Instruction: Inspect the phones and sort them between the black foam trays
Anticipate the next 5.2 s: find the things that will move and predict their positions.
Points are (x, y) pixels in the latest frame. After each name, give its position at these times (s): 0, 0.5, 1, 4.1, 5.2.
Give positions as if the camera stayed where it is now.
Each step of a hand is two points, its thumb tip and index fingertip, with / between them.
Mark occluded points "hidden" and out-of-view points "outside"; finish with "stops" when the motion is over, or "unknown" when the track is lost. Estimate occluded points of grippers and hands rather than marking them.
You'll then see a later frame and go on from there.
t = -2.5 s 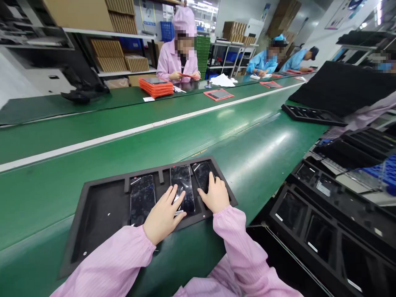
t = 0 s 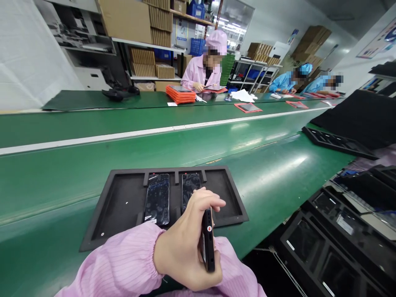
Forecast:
black four-slot foam tray: (340, 268) hidden hidden (247, 268) (197, 224)
black phone: (208, 235) (221, 205) (228, 189) (262, 170) (262, 170)
black phone: (303, 241) hidden hidden (201, 235) (159, 212)
black phone: (337, 276) hidden hidden (279, 290) (197, 221)
black phone: hidden hidden hidden outside (231, 231)
black phone: hidden hidden hidden outside (265, 237)

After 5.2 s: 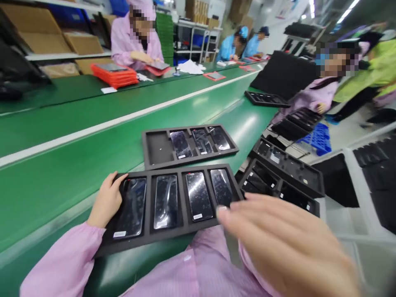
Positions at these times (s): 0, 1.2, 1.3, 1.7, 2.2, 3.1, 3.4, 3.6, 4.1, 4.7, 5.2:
black phone: (131, 207) (127, 205) (130, 204) (119, 221) (115, 227) (107, 241) (103, 246) (109, 241) (115, 210) (117, 206) (118, 211)
black phone: (166, 200) (113, 192) (113, 192) (113, 192) (113, 192) (113, 192) (113, 192) (113, 192) (113, 192) (131, 204) (137, 211)
black phone: (198, 196) (180, 189) stops
black phone: (223, 189) (182, 191) stops
left hand: (117, 186)/(125, 175) (99, 189)/(127, 183) (96, 207)/(114, 182) (112, 225)/(119, 215) (113, 233)/(116, 221) (130, 239)/(107, 203) (130, 243)/(104, 209) (129, 240)/(108, 203) (136, 214)/(120, 183) (135, 212)/(126, 182) (137, 219)/(127, 188)
right hand: (220, 203)/(202, 193) (135, 201)/(119, 198) (132, 201)/(119, 198) (126, 215)/(112, 213) (121, 221)/(114, 223) (108, 220)/(101, 219) (104, 223)/(95, 226) (110, 218)/(102, 217) (175, 233)/(162, 200) (173, 222)/(153, 223) (179, 200)/(176, 209)

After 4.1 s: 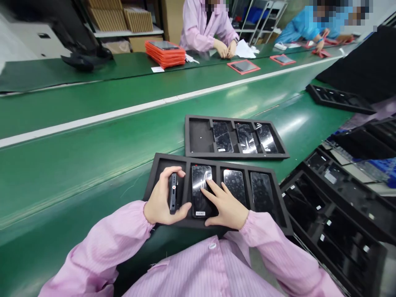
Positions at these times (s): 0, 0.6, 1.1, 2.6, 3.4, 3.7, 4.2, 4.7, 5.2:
black phone: (173, 193) (174, 190) (176, 195) (207, 204) (201, 197) (215, 226) (203, 208) (200, 208) (203, 206)
black phone: (201, 191) (210, 197) (235, 210) (289, 235) (260, 222) hidden (287, 244) (277, 226) (286, 242)
black phone: (235, 186) (235, 186) (235, 186) (236, 196) (244, 197) (237, 220) (214, 208) stops
black phone: (263, 194) (263, 194) (263, 194) (263, 194) (263, 194) (263, 194) (263, 194) (281, 203) outside
left hand: (188, 202)/(181, 168) (186, 198)/(185, 168) (189, 206)/(187, 175) (225, 222)/(209, 177) (218, 212)/(212, 180) (229, 245)/(229, 203) (216, 221)/(216, 188) (215, 216)/(209, 179) (219, 222)/(214, 185)
right hand: (209, 227)/(200, 191) (210, 217)/(191, 210) (224, 198)/(220, 206) (234, 198)/(238, 184) (251, 196)/(243, 184) (240, 201)/(227, 196) (227, 192)/(225, 177) (264, 210)/(271, 206) (294, 204)/(280, 200)

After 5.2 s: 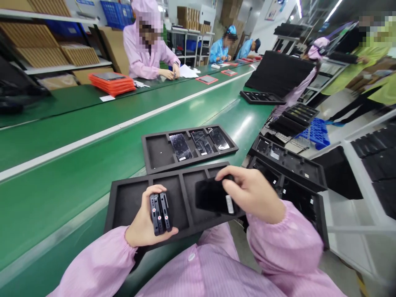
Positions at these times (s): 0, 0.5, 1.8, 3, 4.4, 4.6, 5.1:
black phone: (165, 211) (164, 205) (161, 213) (159, 209) stops
black phone: (217, 196) (160, 203) (152, 201) (151, 196) (163, 151) (164, 145) (151, 138)
left hand: (176, 224)/(161, 191) (173, 225)/(161, 186) (173, 242)/(155, 190) (170, 226)/(154, 187) stops
right hand: (222, 184)/(214, 184) (168, 207)/(164, 184) (154, 228)/(151, 191) (154, 224)/(152, 188) (161, 150)/(165, 151) (165, 145)/(166, 142) (161, 143)/(160, 141)

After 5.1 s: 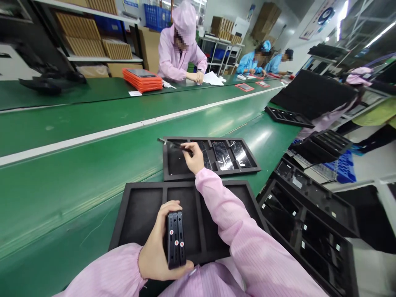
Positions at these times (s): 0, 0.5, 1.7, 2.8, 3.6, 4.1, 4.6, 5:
black phone: (171, 240) (172, 239) (174, 248) (179, 243) (188, 216) (181, 241) (185, 248) (185, 248)
black phone: (176, 239) (177, 238) (179, 247) (185, 241) (191, 222) (176, 242) (180, 249) (180, 249)
black phone: (181, 238) (182, 237) (184, 245) (190, 240) (194, 228) (171, 246) (174, 250) (174, 251)
black phone: (176, 145) (178, 160) (176, 156) stops
left hand: (192, 263)/(179, 210) (192, 261)/(180, 209) (196, 282)/(181, 214) (198, 279)/(187, 211) (186, 247)/(169, 191) (189, 271)/(179, 211) outside/(184, 212) (194, 290)/(186, 213)
right hand: (184, 151)/(184, 149) (189, 157)/(182, 159) outside/(180, 205) (176, 266)/(179, 210) (174, 240)/(183, 223) (175, 257)/(182, 228) (168, 250)/(169, 213) (165, 255)/(170, 212)

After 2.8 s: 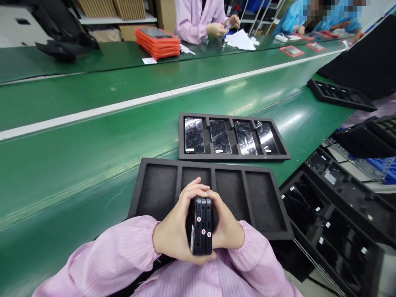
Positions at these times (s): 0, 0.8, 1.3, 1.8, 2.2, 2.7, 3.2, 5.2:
black phone: (197, 226) (208, 201) (199, 225) (204, 233) (204, 233) (206, 218) (208, 221) (241, 211)
black phone: (204, 226) (211, 208) (194, 225) (198, 233) (198, 233) (201, 218) (203, 221) (230, 210)
black phone: (209, 226) (215, 214) (188, 227) (192, 232) (192, 233) (196, 218) (197, 222) hidden
left hand: (215, 264)/(208, 196) (205, 232)/(190, 171) (207, 255)/(199, 195) (206, 279)/(205, 197) (211, 274)/(207, 199) (213, 253)/(208, 190) (213, 257)/(209, 191) unknown
right hand: (192, 246)/(198, 193) (192, 223)/(202, 207) (191, 238)/(201, 213) (185, 231)/(188, 195) (181, 234)/(188, 194) (183, 232)/(192, 190) (183, 231)/(192, 194) (206, 231)/(224, 189)

